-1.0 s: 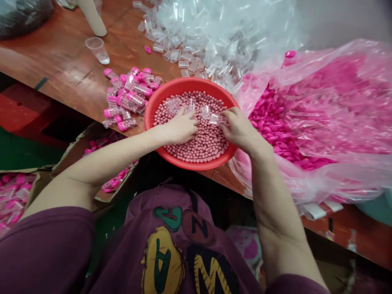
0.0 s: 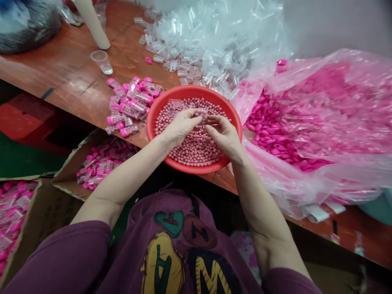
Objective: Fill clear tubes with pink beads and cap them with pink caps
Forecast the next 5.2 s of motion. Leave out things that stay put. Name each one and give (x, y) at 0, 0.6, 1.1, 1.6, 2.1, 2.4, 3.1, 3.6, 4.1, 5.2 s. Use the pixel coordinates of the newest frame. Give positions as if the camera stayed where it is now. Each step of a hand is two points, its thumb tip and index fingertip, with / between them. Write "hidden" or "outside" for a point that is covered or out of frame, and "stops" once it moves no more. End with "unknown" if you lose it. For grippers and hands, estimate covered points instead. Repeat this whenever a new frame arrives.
clear plastic tube: (202, 115) (204, 132) (208, 131) (209, 125) (212, 125) (212, 126) (211, 127) (211, 124) (211, 127) (211, 131)
pink cap: hidden hidden hidden hidden (219, 112) (219, 116) (216, 117) (217, 117) (218, 118) (214, 121)
left hand: (205, 118)/(208, 114) (213, 114)/(212, 128) (216, 126)/(214, 128) (208, 114)/(218, 115) (216, 122)/(219, 116) (217, 124)/(221, 119) (221, 120)/(217, 121) (219, 120)/(220, 123) (222, 120)/(220, 123) (217, 122)/(219, 122)
right hand: (203, 126)/(205, 119) (208, 129)/(205, 128) (261, 111)/(254, 114) (253, 117)/(255, 123) (221, 122)/(218, 116) (218, 120)/(219, 118) (224, 123)/(214, 116) (220, 117)/(217, 119) (228, 125)/(229, 109) (202, 134)/(212, 117)

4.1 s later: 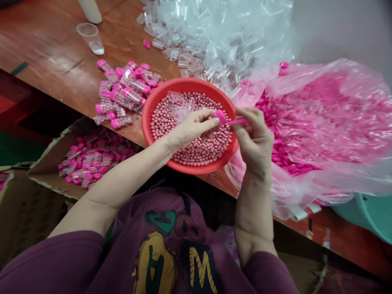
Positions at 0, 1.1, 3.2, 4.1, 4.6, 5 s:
clear plastic tube: hidden hidden (189, 117) (211, 120) (211, 125) (208, 116)
left hand: (225, 119)/(223, 122) (219, 120)/(221, 121) (193, 101)/(199, 96) (210, 122)/(213, 114) (207, 132)/(215, 123) (208, 121)/(210, 111)
right hand: (231, 125)/(234, 107) (201, 131)/(213, 114) (184, 135)/(189, 130) (214, 116)/(214, 114) (213, 126)/(212, 123) (256, 113)/(250, 109)

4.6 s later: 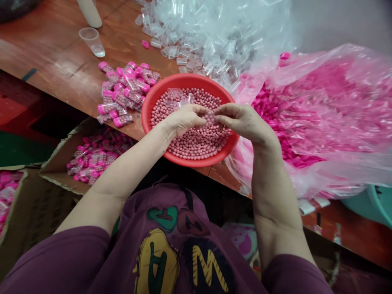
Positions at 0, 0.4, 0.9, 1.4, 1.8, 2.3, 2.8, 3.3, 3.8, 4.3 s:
clear plastic tube: (209, 119) (206, 110) (204, 111) (204, 115) (206, 118) (205, 116) (205, 113) (203, 112) (201, 112) (204, 115)
pink cap: hidden hidden hidden hidden (252, 115) (209, 103) (210, 100) (209, 103) (206, 102) (213, 104)
left hand: (206, 126)/(213, 116) (206, 115)/(207, 105) (205, 115)/(212, 106) (208, 111)/(208, 109) (210, 114)/(211, 113) (213, 112)/(212, 108) (211, 107)/(211, 103) (215, 105)/(213, 106) (210, 110)/(214, 110) (211, 106)/(209, 110)
right hand: (212, 120)/(210, 116) (255, 105)/(249, 102) (251, 136)/(248, 134) (254, 125)/(258, 124) (248, 116)/(249, 112) (213, 108)/(207, 106) (215, 102)/(211, 100) (212, 108)/(206, 106) (211, 109)/(204, 105) (205, 116)/(214, 92)

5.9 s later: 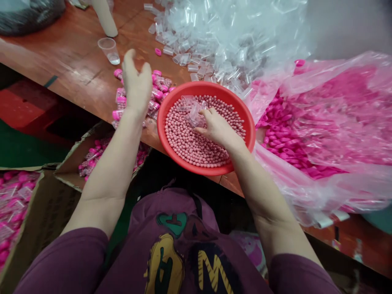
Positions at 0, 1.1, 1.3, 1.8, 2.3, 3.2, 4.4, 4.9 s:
clear plastic tube: hidden hidden hidden hidden (205, 118) (213, 127) (211, 131) (198, 120)
left hand: (143, 67)/(143, 47) (192, 110)/(193, 111) (191, 109)/(192, 111) (189, 105)/(190, 108) (197, 118)/(206, 114) (212, 131)/(220, 126) (212, 133)/(216, 131) (205, 117)/(207, 116)
right hand: (198, 126)/(196, 114) (206, 136)/(193, 126) (197, 135)/(192, 129) (206, 130)/(202, 132) (200, 128)/(208, 121) (218, 130)/(216, 122) (211, 137)/(220, 130) (211, 136)/(215, 135)

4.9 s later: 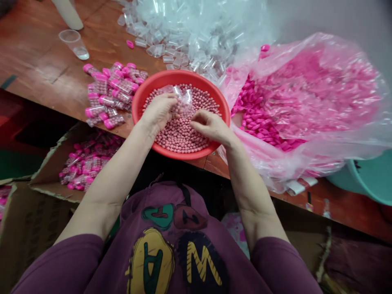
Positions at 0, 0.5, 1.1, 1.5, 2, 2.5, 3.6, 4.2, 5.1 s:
clear plastic tube: (176, 107) (185, 111) (190, 114) (193, 112) stops
pink cap: hidden hidden (237, 98) (197, 100) (200, 103) (199, 107) (202, 110) (199, 110) (201, 107)
left hand: (182, 104)/(183, 101) (193, 102)/(189, 104) (193, 115)/(195, 108) (196, 110)/(198, 103) (201, 105)/(202, 103) (202, 107)/(202, 108) (203, 109)/(203, 110) stops

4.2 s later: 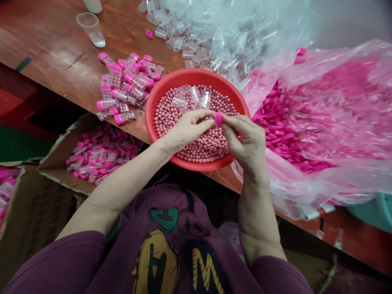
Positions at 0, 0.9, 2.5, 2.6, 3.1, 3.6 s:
clear plastic tube: hidden hidden (201, 111) (201, 117) (195, 124) (187, 109)
left hand: (217, 121)/(220, 121) (220, 120)/(221, 118) (201, 115)/(206, 106) (202, 121)/(208, 114) (201, 123)/(203, 117) (187, 105)/(191, 100)
right hand: (220, 124)/(211, 119) (215, 122)/(221, 105) (197, 113)/(197, 110) (199, 121)/(195, 113) (194, 134)/(189, 124) (196, 132)/(190, 134)

